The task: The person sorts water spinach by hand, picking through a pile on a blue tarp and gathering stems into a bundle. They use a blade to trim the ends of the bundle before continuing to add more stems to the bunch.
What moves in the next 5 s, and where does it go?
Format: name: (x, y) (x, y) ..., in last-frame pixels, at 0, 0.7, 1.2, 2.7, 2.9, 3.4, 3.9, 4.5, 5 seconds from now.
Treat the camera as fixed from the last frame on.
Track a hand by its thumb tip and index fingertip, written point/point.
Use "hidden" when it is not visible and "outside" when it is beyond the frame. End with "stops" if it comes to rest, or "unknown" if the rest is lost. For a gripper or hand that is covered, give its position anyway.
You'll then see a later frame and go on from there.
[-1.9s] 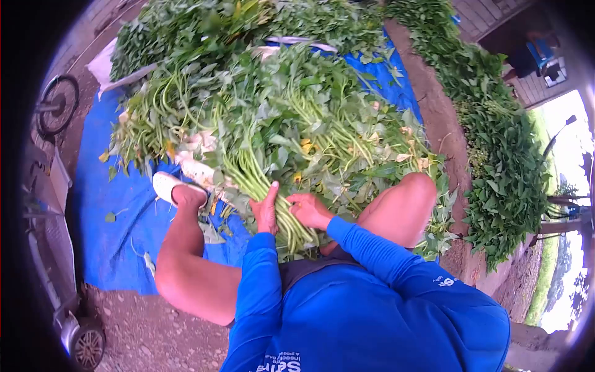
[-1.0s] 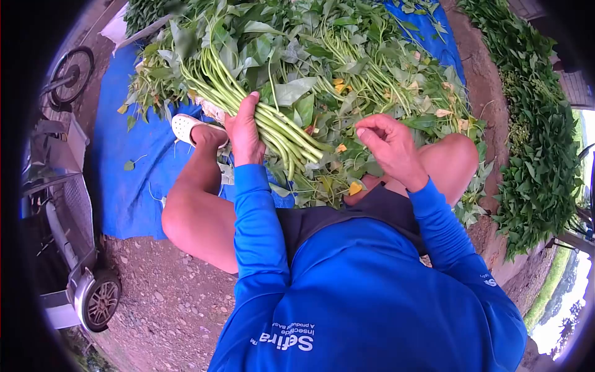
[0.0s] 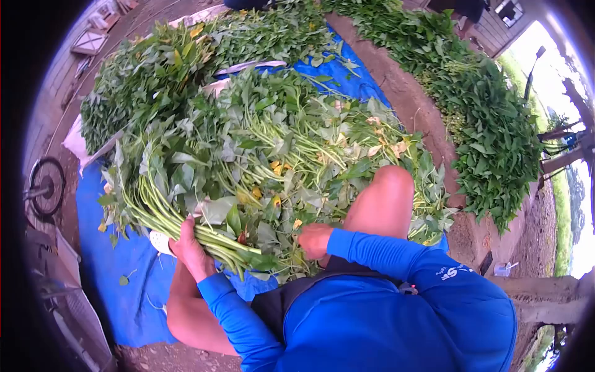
bundle of water spinach: (165, 219) (132, 250) (138, 228) (227, 207) (232, 210) (226, 211) (205, 210) (215, 196) (218, 188)
single water spinach stem: hidden (226, 175) (227, 179) (245, 197) (249, 204) (254, 220) (239, 219) hidden hidden
left hand: (188, 217)/(183, 214) (153, 249)/(147, 247) (164, 235)/(159, 227) (254, 215)/(244, 214) (257, 217)/(255, 215) (250, 214)/(246, 213) (230, 214)/(223, 213) (246, 215)/(231, 208) (253, 213)/(238, 206)
right hand: (314, 251)/(312, 247) (240, 188)/(242, 185) (244, 204)/(249, 200) (266, 219)/(265, 217) (269, 221)/(269, 222) (273, 221)/(273, 225) (287, 236)/(285, 224) (232, 163)/(236, 162) (227, 156)/(236, 155)

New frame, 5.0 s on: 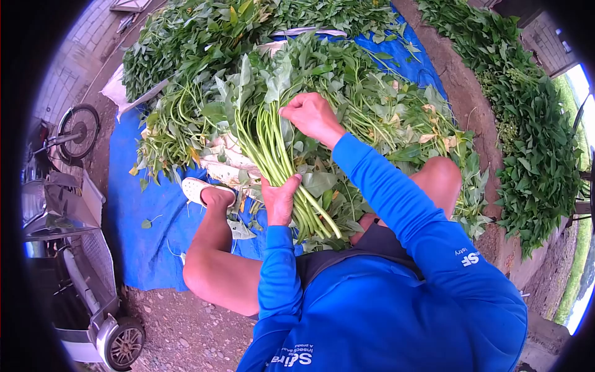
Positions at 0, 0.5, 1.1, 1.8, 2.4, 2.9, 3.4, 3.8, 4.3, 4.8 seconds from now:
bundle of water spinach: (266, 144) (270, 150) (264, 147) (257, 157) (188, 177) (198, 163) (210, 162) (239, 155) (274, 172) (281, 166)
single water spinach stem: hidden hidden hidden hidden (283, 125) (259, 124) (305, 89) (313, 76) (289, 170) hidden
left hand: (297, 176)/(283, 165) (294, 183)/(289, 171) (292, 185)/(286, 173) (281, 186)/(276, 178) (217, 180)/(207, 178) (229, 172)/(219, 170) (241, 176)/(233, 172) (272, 173)/(261, 164) (296, 182)/(301, 180) (304, 186)/(301, 186)
right hand: (282, 113)/(290, 114) (278, 116)/(280, 122) (294, 136)/(296, 137) (318, 131)/(323, 140) (289, 144)/(287, 143) (268, 137)/(273, 135) (334, 111)/(325, 109) (354, 122)/(349, 112) (325, 194)/(319, 186) (322, 214)/(310, 204)

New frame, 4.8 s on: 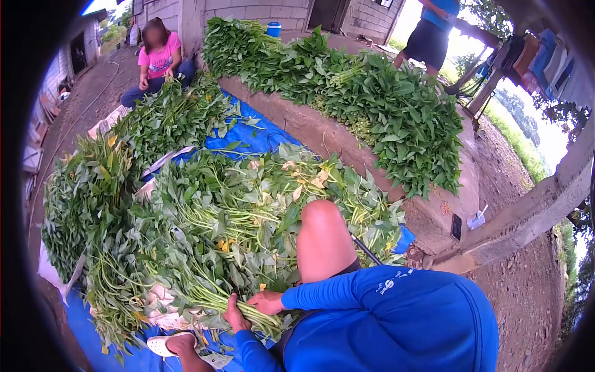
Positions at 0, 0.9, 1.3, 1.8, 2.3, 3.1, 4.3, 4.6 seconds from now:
bundle of water spinach: (206, 291) (144, 253) (154, 279) (150, 265) (127, 210) (115, 211) (113, 221) (108, 227)
left hand: (233, 296)/(232, 297) (158, 305)/(131, 286) (153, 319)/(135, 305) (148, 301)/(138, 291) (136, 234)/(136, 242) (123, 227)/(122, 237) (121, 227)/(122, 236) (113, 233)/(113, 237)
right hand: (259, 308)/(246, 307) (276, 313)/(265, 303) (232, 308)/(216, 246) (253, 263)/(240, 231) (188, 322)/(178, 314) (210, 302)/(192, 289) (247, 335)/(247, 329) (246, 310)/(239, 303)

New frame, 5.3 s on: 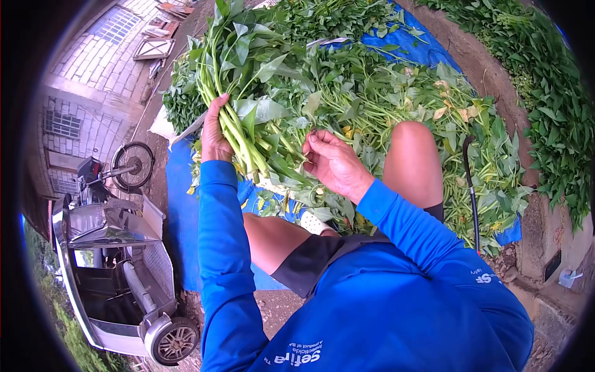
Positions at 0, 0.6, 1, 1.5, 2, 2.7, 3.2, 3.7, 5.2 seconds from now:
bundle of water spinach: (223, 84) (227, 75) (363, 66) (383, 162) (338, 203) (362, 212) (381, 210) (382, 199) (359, 201)
left hand: (225, 94)/(229, 97) (221, 95)/(218, 71) (325, 74)/(335, 49) (340, 160)/(354, 143) (329, 234)/(326, 209) (340, 218)/(321, 214) (372, 209)/(355, 211) (370, 206)/(372, 207) (343, 195)/(353, 181)
right hand: (313, 137)/(308, 139) (425, 150)/(420, 149) (418, 166)/(412, 163) (347, 118)/(356, 117) (342, 215)/(337, 200) (369, 228)/(363, 212) (378, 236)/(372, 224) (377, 233)/(367, 219) (358, 238)/(341, 224)

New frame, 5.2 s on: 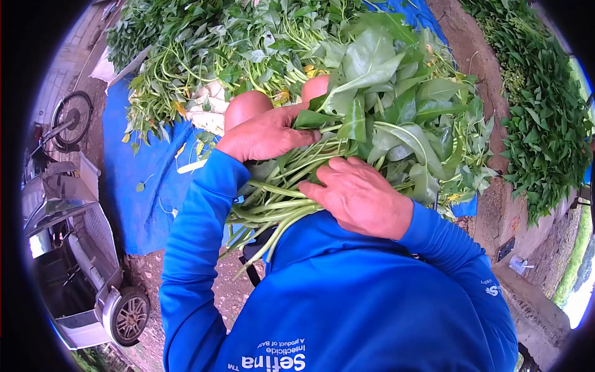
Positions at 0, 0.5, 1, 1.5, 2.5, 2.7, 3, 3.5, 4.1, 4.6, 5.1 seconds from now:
bundle of water spinach: (335, 153) (318, 157) (322, 159) (330, 163) (355, 161) (337, 170) (325, 176) (316, 177) (336, 172) (341, 168) (361, 160)
left hand: (314, 143)/(326, 127) (305, 134)/(317, 130) (311, 139)/(318, 132) (307, 159)/(329, 123) (312, 163)/(357, 142) (310, 172)/(334, 147) (293, 212)/(300, 154) (270, 268)/(270, 255) (324, 183)/(320, 146) (316, 177)/(316, 153) (321, 176)/(322, 151)
right hand: (331, 201)/(308, 182) (319, 169)/(300, 153) (309, 223)/(294, 207) (344, 266)/(309, 232) (368, 48)/(370, 3) (330, 184)/(299, 117) (345, 173)/(321, 131) (345, 176)/(322, 138) (345, 171)/(321, 102) (383, 154)/(354, 117) (411, 152)/(388, 107)

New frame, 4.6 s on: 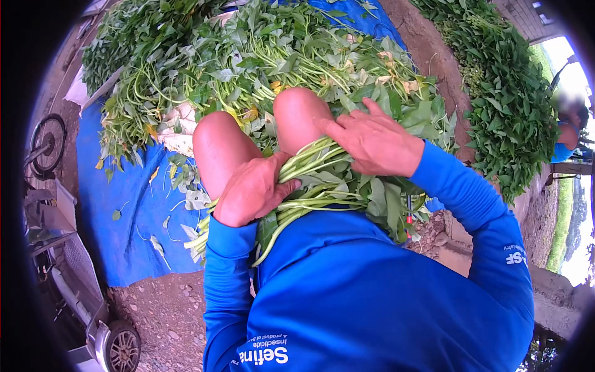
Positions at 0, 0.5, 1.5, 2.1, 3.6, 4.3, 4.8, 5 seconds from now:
bundle of water spinach: (316, 172) (334, 162) (319, 161) (331, 182) (293, 153) (182, 212) (304, 191) (280, 187)
left hand: (294, 183)/(292, 160) (299, 181)/(297, 157) (294, 183)/(290, 149) (312, 210)/(310, 182) (234, 215)/(219, 193) (258, 188)/(273, 112) (335, 169)/(329, 150) (297, 158)/(301, 138)
right hand: (354, 156)/(325, 124) (380, 151)/(355, 110) (364, 167)/(365, 147) (340, 107)/(335, 78) (275, 163)/(267, 132) (284, 220)/(257, 125) (339, 106)/(337, 108) (338, 108)/(342, 117)

